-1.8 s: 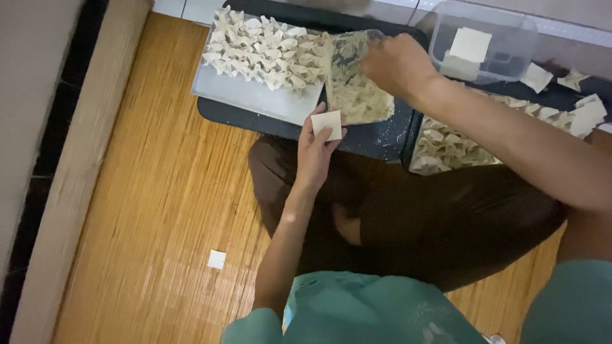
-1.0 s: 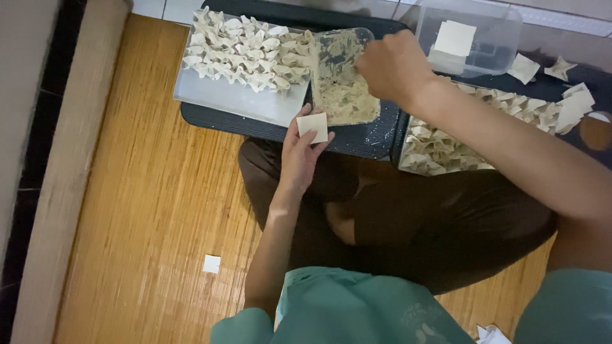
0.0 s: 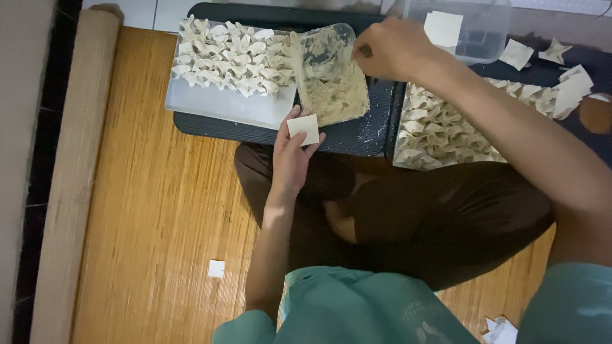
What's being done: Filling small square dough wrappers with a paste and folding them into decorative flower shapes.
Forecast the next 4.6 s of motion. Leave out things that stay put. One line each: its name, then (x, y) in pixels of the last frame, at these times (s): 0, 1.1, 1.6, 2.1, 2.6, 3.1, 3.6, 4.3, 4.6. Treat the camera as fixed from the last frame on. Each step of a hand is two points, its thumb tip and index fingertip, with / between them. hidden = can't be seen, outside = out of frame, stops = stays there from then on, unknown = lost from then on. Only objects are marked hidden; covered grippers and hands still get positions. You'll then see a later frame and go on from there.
square dough wrapper: (303, 130) (272, 113) (277, 109) (300, 116) (299, 112) (307, 109) (306, 108) (292, 100) (295, 99)
metal fork: (352, 59) (305, 96) (350, 58) (353, 48) (355, 72) (357, 76) (359, 81) (332, 76) (342, 89)
left hand: (303, 131)/(297, 109) (259, 120)/(259, 91) (264, 114)/(265, 89) (287, 115)/(293, 95) (289, 112)/(292, 92) (297, 108)/(301, 92) (295, 110)/(297, 90) (280, 105)/(278, 83) (281, 106)/(280, 84)
right hand: (361, 52)/(357, 57) (330, 90)/(325, 90) (361, 59)/(359, 59) (365, 47)/(368, 42) (384, 67)/(381, 71) (374, 74)/(384, 85) (375, 79)/(371, 86) (362, 73)/(353, 73) (359, 89)/(357, 88)

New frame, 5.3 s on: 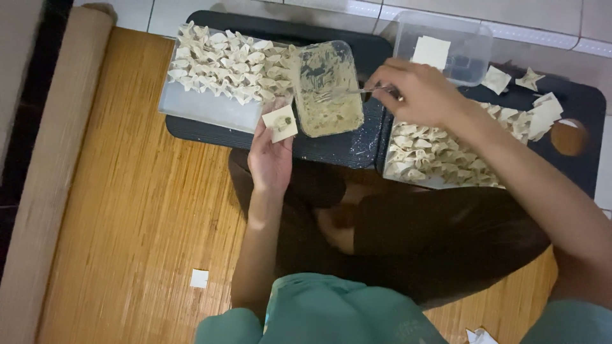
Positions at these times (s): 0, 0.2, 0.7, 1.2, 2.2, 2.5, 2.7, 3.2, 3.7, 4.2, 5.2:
square dough wrapper: (280, 123) (284, 125) (292, 124) (293, 124) (295, 127) (295, 127) (296, 126) (293, 120) (297, 120) (301, 118) (294, 120)
metal fork: (356, 92) (356, 97) (361, 97) (362, 103) (356, 109) (357, 109) (360, 109) (360, 122) (362, 117) (341, 126) (364, 122)
clear plastic tub of paste: (327, 89) (327, 89) (327, 89) (327, 89) (327, 89) (327, 89) (327, 89) (333, 88) (337, 89) stops
left hand: (274, 127)/(270, 104) (275, 130)/(273, 110) (285, 127)/(282, 104) (288, 129)/(283, 103) (288, 129)/(286, 109) (288, 130)/(287, 107) (288, 129)/(287, 107) (288, 121)/(288, 100) (290, 120)/(291, 99) (291, 118)/(291, 96) (286, 119)/(283, 95)
right hand: (374, 97)/(369, 91) (378, 97)/(370, 94) (390, 97)/(386, 107) (382, 98)/(384, 103) (365, 111)/(365, 104) (366, 112)/(368, 107) (370, 111)/(370, 109) (369, 128)/(367, 122) (377, 127)/(372, 120) (360, 135)/(354, 130) (374, 132)/(371, 128)

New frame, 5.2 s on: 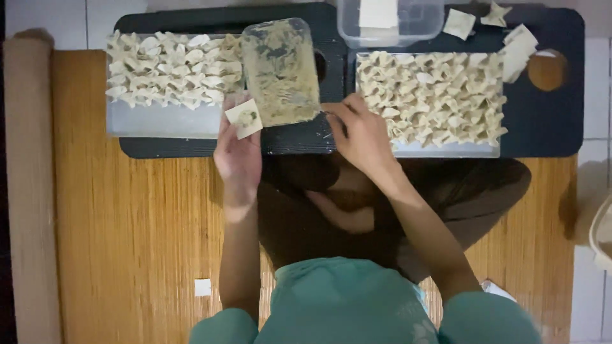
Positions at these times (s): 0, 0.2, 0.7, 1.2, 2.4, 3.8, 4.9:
square dough wrapper: (244, 118) (245, 121) (244, 120) (259, 124) (261, 128) (270, 127) (263, 116)
metal fork: (315, 107) (316, 104) (315, 102) (329, 110) (318, 84) (308, 126) (302, 121)
clear plastic tub of paste: (280, 73) (282, 72) (279, 76) (293, 80) (284, 81) (289, 80) (289, 80)
left hand: (234, 120)/(227, 94) (235, 127)/(229, 100) (235, 123)/(229, 99) (252, 130)/(248, 102) (257, 133)/(252, 106) (258, 130)/(258, 104) (251, 122)/(228, 99)
right hand: (327, 115)/(324, 111) (327, 117)/(322, 110) (325, 109)/(323, 106) (345, 117)/(342, 117) (329, 69)/(339, 77) (336, 127)/(326, 129) (329, 127)/(318, 128)

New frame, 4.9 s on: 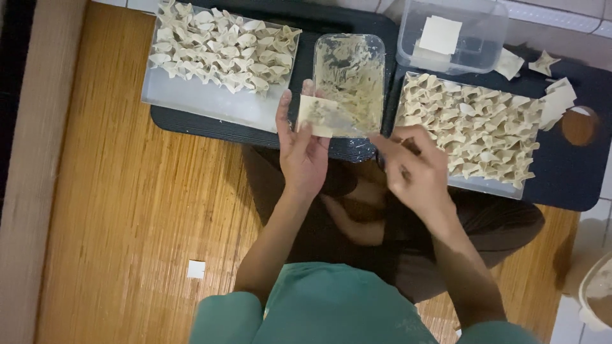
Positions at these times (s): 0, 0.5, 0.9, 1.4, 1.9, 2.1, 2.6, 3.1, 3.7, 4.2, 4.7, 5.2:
square dough wrapper: (317, 116) (306, 111) (318, 108) (320, 111) (314, 108) (310, 107) (308, 108) (289, 114) (294, 118) (300, 124) stops
metal fork: (358, 130) (354, 139) (370, 123) (372, 119) (363, 127) (371, 124) (357, 133) (379, 115) (363, 113) (366, 90) (357, 94) (367, 95)
left hand: (306, 120)/(284, 92) (295, 114)/(272, 91) (311, 124)/(296, 90) (301, 116)/(296, 91) (296, 114)/(288, 88) (292, 117)/(283, 93) (291, 116)/(282, 90) (268, 121)/(269, 97) (270, 121)/(278, 98) (276, 124)/(284, 101) (284, 127)/(291, 104) (288, 128)/(288, 102)
right hand: (384, 142)/(373, 140) (389, 155)/(374, 148) (404, 139)/(390, 135) (402, 133)/(387, 129) (392, 137)/(380, 137) (402, 138)/(389, 134) (391, 148)/(374, 144) (400, 128)/(392, 126) (369, 115)/(366, 116) (375, 98)/(369, 100) (368, 96)/(363, 102) (383, 106)/(369, 100)

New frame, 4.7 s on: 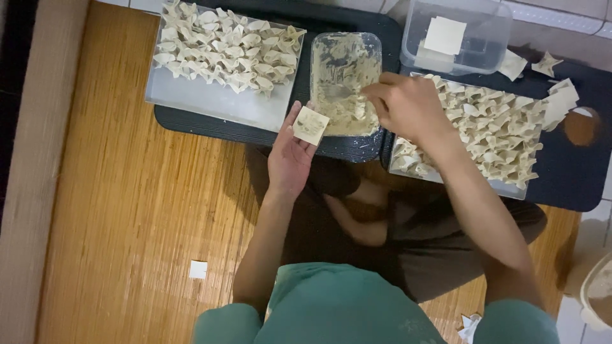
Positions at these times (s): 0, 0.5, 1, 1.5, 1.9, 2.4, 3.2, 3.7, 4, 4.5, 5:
square dough wrapper: (310, 125) (309, 123) (310, 120) (302, 115) (314, 109) (312, 105) (330, 125) (360, 147) (372, 160) (378, 164) (375, 157)
metal fork: (361, 94) (372, 94) (354, 132) (357, 137) (372, 128) (358, 128) (378, 111) stops
left hand: (289, 127)/(295, 103) (293, 127)/(292, 102) (298, 129)/(290, 99) (297, 129)/(278, 97) (296, 124)/(297, 104) (298, 124)/(298, 107) (315, 141)/(298, 114) (340, 166)/(333, 145) (360, 172)/(353, 159) (366, 174)/(360, 168) (364, 180)/(354, 162)
right hand: (372, 96)/(368, 101) (388, 105)/(375, 99) (384, 145)/(371, 138) (390, 145)/(376, 144) (411, 136)/(391, 138) (385, 140)/(374, 139) (359, 150)/(366, 122) (377, 150)/(380, 143) (380, 153)/(388, 133) (376, 194)/(390, 159) (377, 172)/(381, 157)

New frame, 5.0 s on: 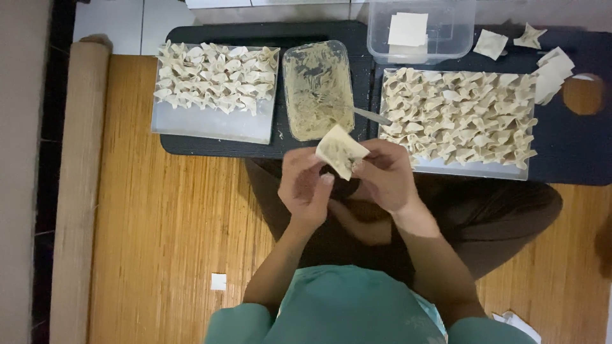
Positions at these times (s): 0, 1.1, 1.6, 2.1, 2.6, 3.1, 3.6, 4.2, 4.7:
square dough wrapper: (341, 152) (349, 162) (353, 172) (364, 159) (363, 162) (366, 169) (364, 171) (370, 172) (372, 176)
left hand: (329, 174)/(315, 159) (348, 161)/(333, 149) (354, 172)/(326, 147) (352, 176)/(338, 148) (355, 173)/(346, 161) (358, 178)/(339, 157) (357, 179)/(343, 164) (369, 173)/(341, 151) (368, 184)/(345, 164)
right hand: (351, 166)/(353, 152) (368, 169)/(361, 154) (353, 190)/(362, 168) (364, 161)/(363, 150) (363, 166)/(362, 154) (359, 171)/(365, 158) (365, 174)/(364, 161) stops

